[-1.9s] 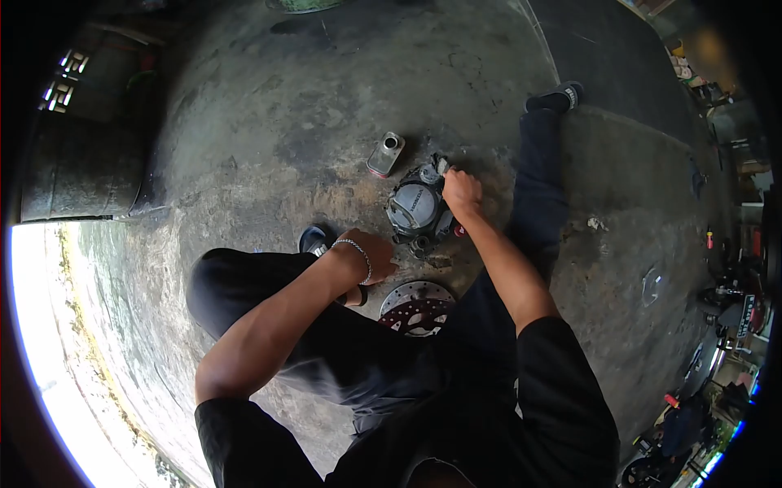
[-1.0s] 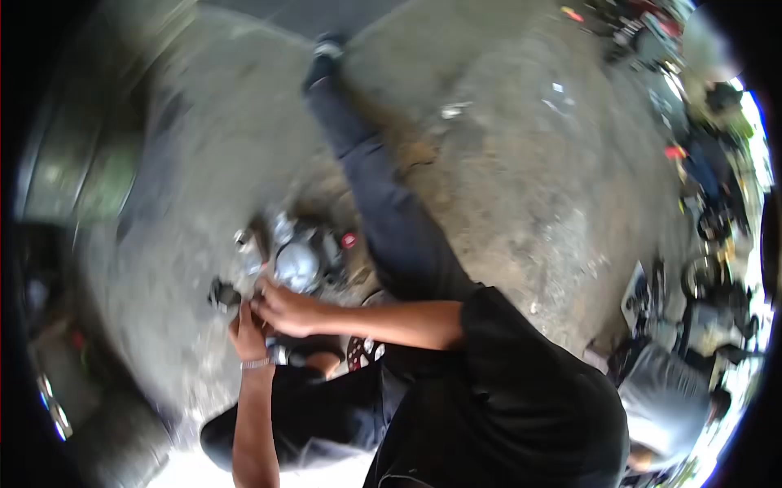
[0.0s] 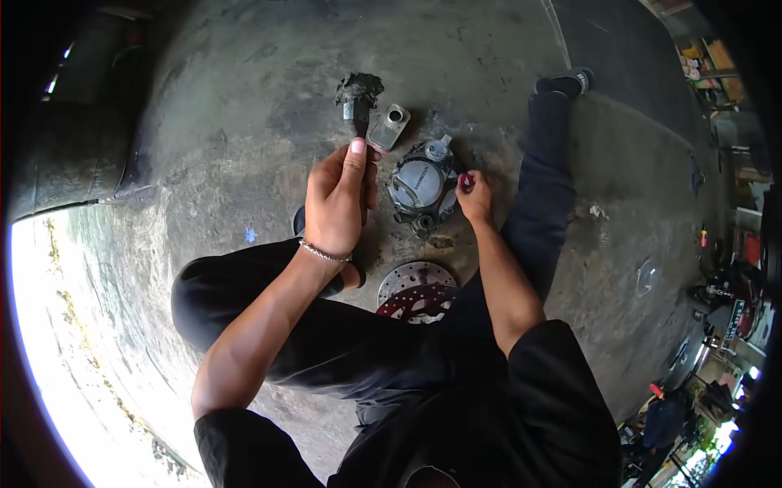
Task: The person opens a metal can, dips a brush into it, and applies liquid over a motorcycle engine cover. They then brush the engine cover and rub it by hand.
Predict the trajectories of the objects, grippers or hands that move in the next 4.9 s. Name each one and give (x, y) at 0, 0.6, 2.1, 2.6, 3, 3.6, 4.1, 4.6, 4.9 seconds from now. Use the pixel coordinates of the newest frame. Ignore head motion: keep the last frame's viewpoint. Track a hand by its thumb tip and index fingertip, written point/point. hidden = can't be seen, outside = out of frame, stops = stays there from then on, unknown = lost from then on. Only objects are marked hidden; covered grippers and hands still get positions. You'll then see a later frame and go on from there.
paintbrush with gunk-covered bristles: (359, 124) (367, 123) (370, 127) (372, 126) (372, 126) (372, 124) (376, 123) (379, 121) (366, 120)
small red cap with white inside: (466, 182) (446, 157) (444, 158) (443, 157) (444, 161) (443, 161) (440, 158) (458, 171) (469, 179)
right hand: (461, 188)/(469, 174) (447, 167)/(443, 150) (447, 167)/(442, 150) (448, 168)/(442, 152) (447, 170)/(442, 155) (444, 165)/(437, 151) (445, 162)/(441, 151) (471, 182)/(476, 186) (450, 184)/(460, 187)

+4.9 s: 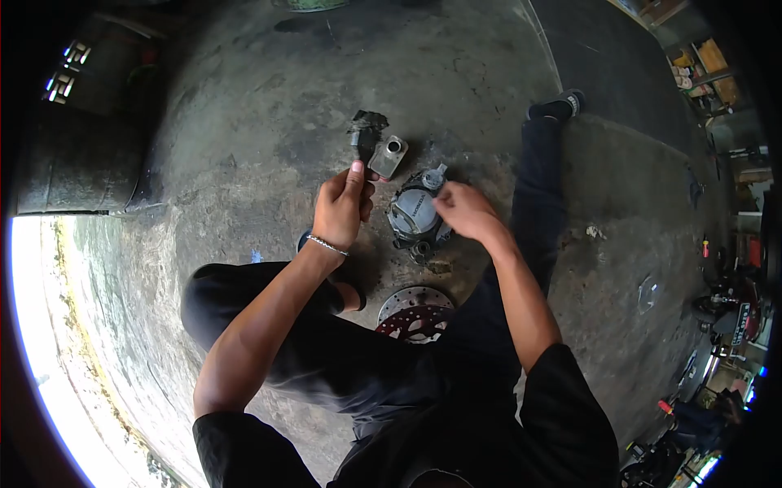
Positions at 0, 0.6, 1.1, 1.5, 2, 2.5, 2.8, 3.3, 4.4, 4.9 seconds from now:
paintbrush with gunk-covered bristles: (362, 149) (366, 142) (350, 151) (379, 159) (457, 184) (440, 181) (435, 189) (447, 190) (411, 171) (401, 161)
small red cap with white inside: (465, 206) (481, 219) stops
red and silver metal can with red cap: hidden hidden hidden hidden hidden hidden hidden hidden outside (507, 438)
left hand: (356, 163)/(376, 184) (357, 149)/(376, 168) (354, 151)/(382, 169) (381, 171)/(402, 185) (395, 293)/(377, 285) (398, 288)/(380, 279) (383, 279)/(364, 261) (402, 249)/(380, 251) (412, 158)/(422, 171) (400, 152)/(420, 166)
right hand: (442, 208)/(453, 211) (315, 449)/(309, 443) (378, 238)/(391, 240) (397, 185)/(379, 184) (464, 191)/(469, 197) (445, 198)/(449, 199) (439, 204)/(442, 208) (453, 200)/(451, 205) outside (490, 482)/(498, 477)

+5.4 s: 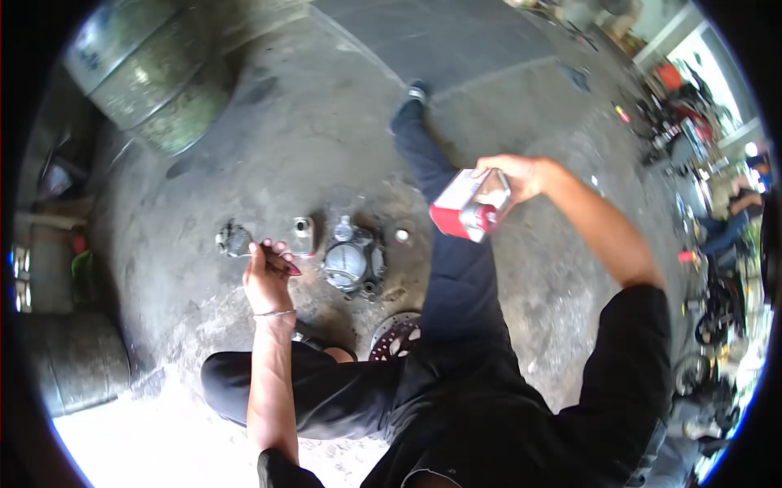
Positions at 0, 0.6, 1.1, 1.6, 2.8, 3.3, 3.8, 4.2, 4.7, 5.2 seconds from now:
red and silver metal can with red cap: (472, 204) (377, 206) (386, 208) (385, 207) (379, 209) stops
right hand: (480, 187)/(471, 202) (391, 193)/(379, 212) (401, 196)/(402, 209) (391, 204)/(400, 197) (375, 199)/(382, 194) (404, 204)/(388, 200) (407, 206)/(387, 202) (400, 201)/(387, 197) (384, 234)/(370, 227) (369, 245)/(352, 238)

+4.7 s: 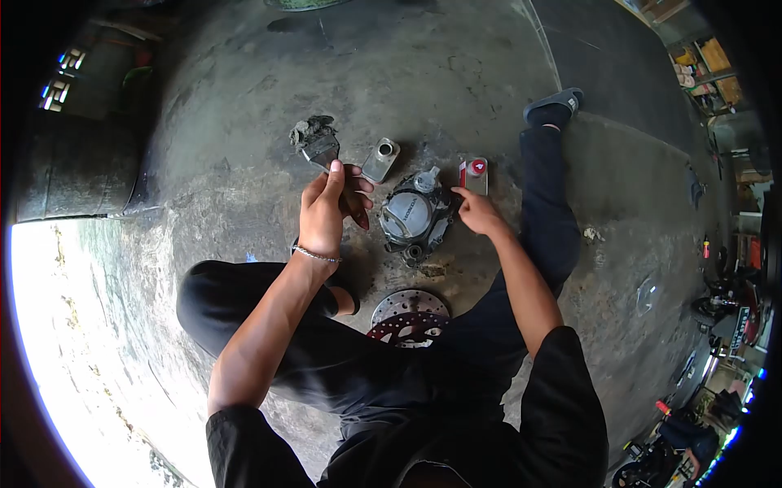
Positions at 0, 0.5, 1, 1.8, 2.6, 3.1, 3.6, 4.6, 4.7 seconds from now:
paintbrush with gunk-covered bristles: (331, 163) (323, 167) (326, 167) (314, 166) (313, 180) hidden hidden (398, 193) (437, 175)
left hand: (335, 164)/(359, 174) (328, 165)/(355, 177) (330, 163)/(357, 175) (318, 170)/(345, 179) (317, 176)/(344, 187) unknown
right hand: (465, 213)/(455, 196) (442, 213)/(430, 194) (457, 202)/(443, 191) (429, 332)/(412, 317) (423, 328)/(430, 318) (434, 343)/(428, 334) (448, 344)/(445, 331) (418, 222)/(403, 217) (442, 202)/(436, 196)

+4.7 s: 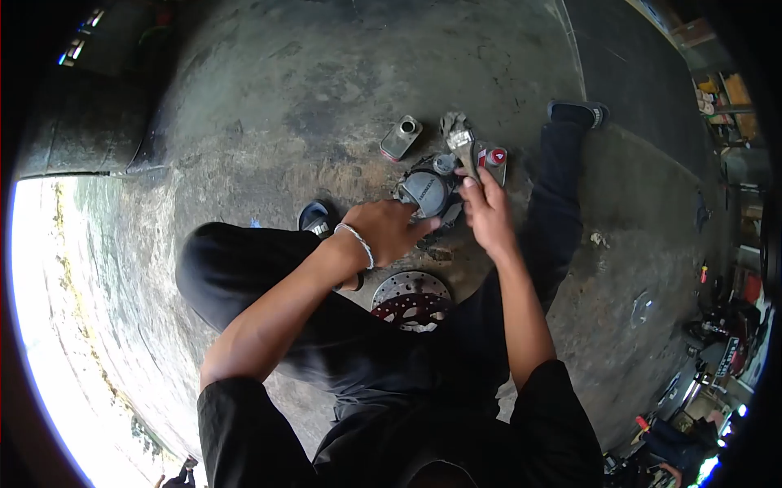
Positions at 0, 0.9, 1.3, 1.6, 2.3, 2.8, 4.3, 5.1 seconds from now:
paintbrush with gunk-covered bristles: (466, 156) (438, 186) (437, 168) (439, 176) (451, 169) stops
left hand: (426, 225)/(405, 217) (409, 300)/(394, 288) (405, 301)/(390, 290) (399, 295)/(383, 285) (408, 291)/(384, 286) (400, 289)/(376, 281) stops
right hand: (468, 184)/(461, 178) (444, 215)/(449, 208) (446, 188)/(453, 177) (446, 194)/(452, 186) (453, 189)/(457, 182) (456, 180)/(463, 178) (450, 191)/(454, 193) (450, 184)/(454, 181)

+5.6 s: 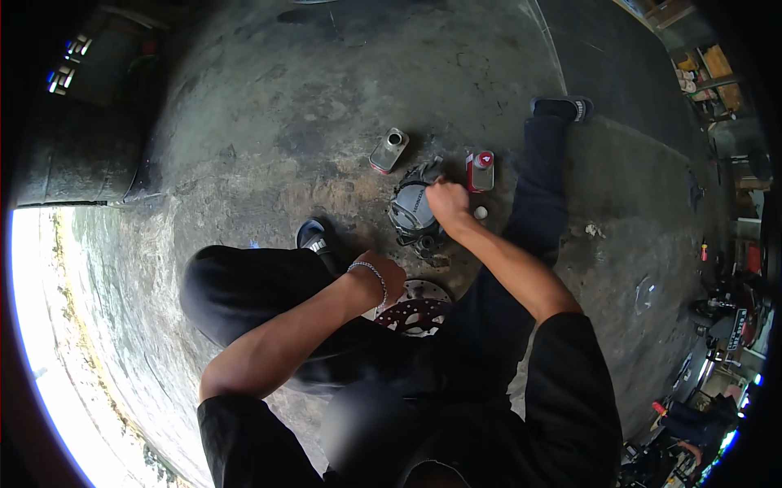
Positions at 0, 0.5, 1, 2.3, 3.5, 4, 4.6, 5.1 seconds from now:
paintbrush with gunk-covered bristles: (436, 181) (437, 174) (440, 172) (427, 213) stops
small red cap with white inside: (481, 212) (481, 212) (481, 212) (481, 212) (438, 172) stops
right hand: (441, 190)/(444, 186) (439, 192)/(442, 190) (441, 191)/(445, 188) (478, 215)/(494, 212) (445, 183)/(438, 165) (444, 184)/(433, 166) unknown

